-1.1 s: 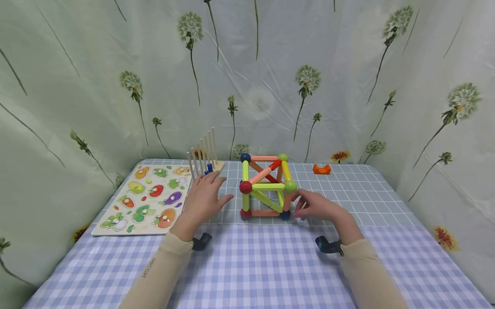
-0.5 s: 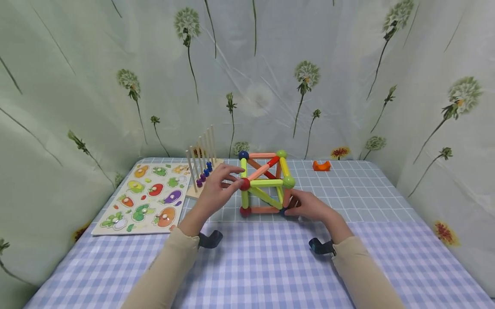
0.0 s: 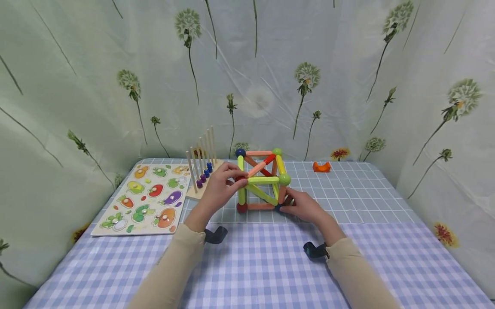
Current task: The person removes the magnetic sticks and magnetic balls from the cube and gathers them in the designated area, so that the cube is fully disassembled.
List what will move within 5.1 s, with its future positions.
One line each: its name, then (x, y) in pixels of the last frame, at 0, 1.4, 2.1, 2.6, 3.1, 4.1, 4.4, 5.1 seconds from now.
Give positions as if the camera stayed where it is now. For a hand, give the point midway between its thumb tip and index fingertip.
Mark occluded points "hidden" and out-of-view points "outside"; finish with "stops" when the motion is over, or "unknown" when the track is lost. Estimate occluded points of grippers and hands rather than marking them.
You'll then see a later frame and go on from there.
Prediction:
green magnetic ball: (285, 179) (285, 178) (285, 178) (284, 178) (292, 179) (306, 180) (303, 184) (302, 183)
right hand: (278, 205) (277, 181) (278, 181) (277, 181) (283, 179) (302, 181) stops

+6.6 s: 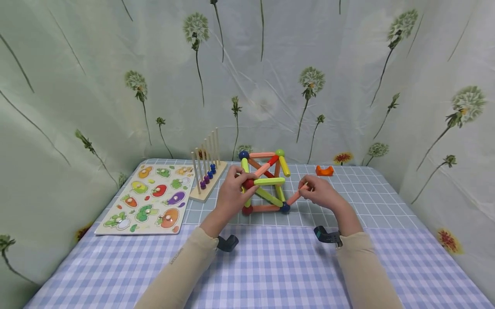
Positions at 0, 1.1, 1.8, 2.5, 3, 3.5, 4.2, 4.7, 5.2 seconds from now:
long pink magnetic stick: (296, 196) (314, 202) (332, 194) (338, 202) stops
long lime magnetic stick: (269, 181) (269, 181) (269, 181) (269, 181) (269, 181) (270, 182) (292, 176) (321, 184) (327, 199)
right hand: (298, 192) (311, 195) (328, 195) (324, 171) (282, 177) (278, 184) (296, 172) (316, 169) (321, 187)

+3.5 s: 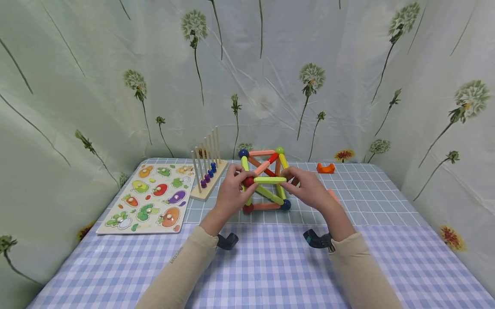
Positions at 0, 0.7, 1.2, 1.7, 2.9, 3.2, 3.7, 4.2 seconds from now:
long lime magnetic stick: (270, 180) (292, 175) (322, 182) (328, 197) (332, 200) (333, 196) (339, 203) (339, 203)
right hand: (278, 183) (296, 170) (317, 167) (322, 184) (325, 193) (330, 193) (316, 179) (287, 181)

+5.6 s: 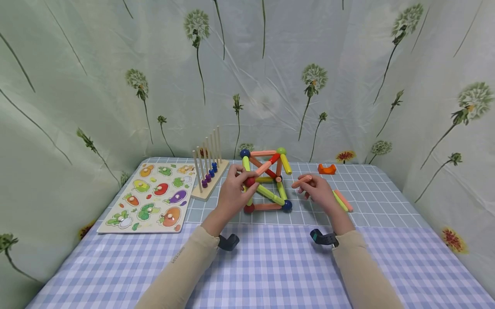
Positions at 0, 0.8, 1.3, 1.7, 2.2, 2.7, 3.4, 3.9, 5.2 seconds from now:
long pink magnetic stick: (302, 181) (325, 196) (329, 200) (332, 203) (333, 200) (336, 201) (341, 203) stops
yellow magnetic stick: (286, 164) (286, 164) (286, 164) (286, 164) (286, 164) (286, 164) (286, 164) (286, 168) (287, 186)
right hand: (297, 181) (318, 190) (323, 195) (327, 190) (331, 193) (324, 182) (285, 171) (285, 178) (298, 175)

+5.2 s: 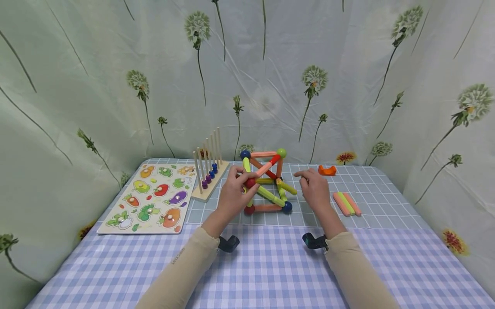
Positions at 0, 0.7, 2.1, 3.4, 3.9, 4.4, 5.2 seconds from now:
yellow magnetic stick: (287, 187) (269, 194) (263, 202) (272, 183) (312, 186) (329, 200) (336, 197)
right hand: (298, 176) (280, 194) (271, 198) (280, 189) (317, 194) (333, 205) (334, 197)

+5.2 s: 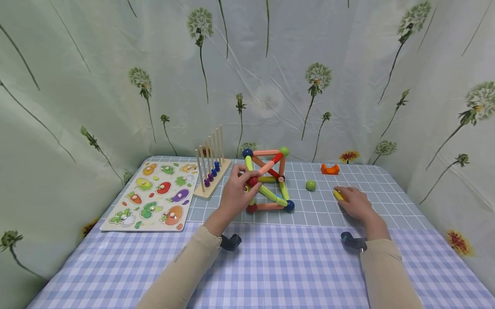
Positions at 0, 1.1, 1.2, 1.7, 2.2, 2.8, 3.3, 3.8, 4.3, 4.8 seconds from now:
short lime magnetic stick: (281, 201) (281, 201) (281, 201) (285, 198) (294, 194) (301, 202) (290, 210) (281, 222) (271, 234) (271, 234)
right hand: (337, 196) (290, 185) (281, 193) (274, 200) (291, 192) (299, 199) (286, 207) unknown

